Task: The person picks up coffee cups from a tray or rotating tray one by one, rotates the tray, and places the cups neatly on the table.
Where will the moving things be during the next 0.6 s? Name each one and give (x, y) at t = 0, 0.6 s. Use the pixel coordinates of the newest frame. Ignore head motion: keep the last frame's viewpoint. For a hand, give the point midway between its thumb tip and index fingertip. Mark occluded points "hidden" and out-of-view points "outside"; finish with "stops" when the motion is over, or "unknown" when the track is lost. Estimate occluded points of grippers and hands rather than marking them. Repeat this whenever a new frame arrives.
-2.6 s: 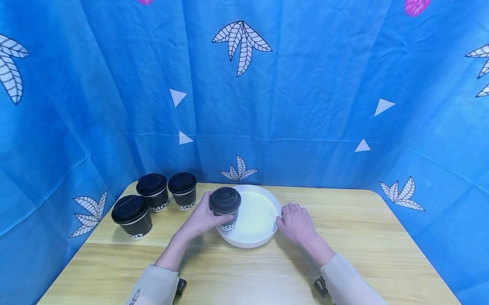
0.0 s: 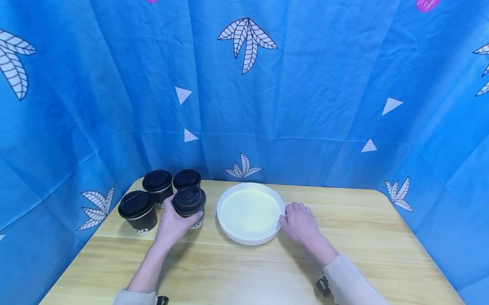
black lidded coffee cup: (190, 208) (177, 209)
left hand: (184, 204) (172, 208)

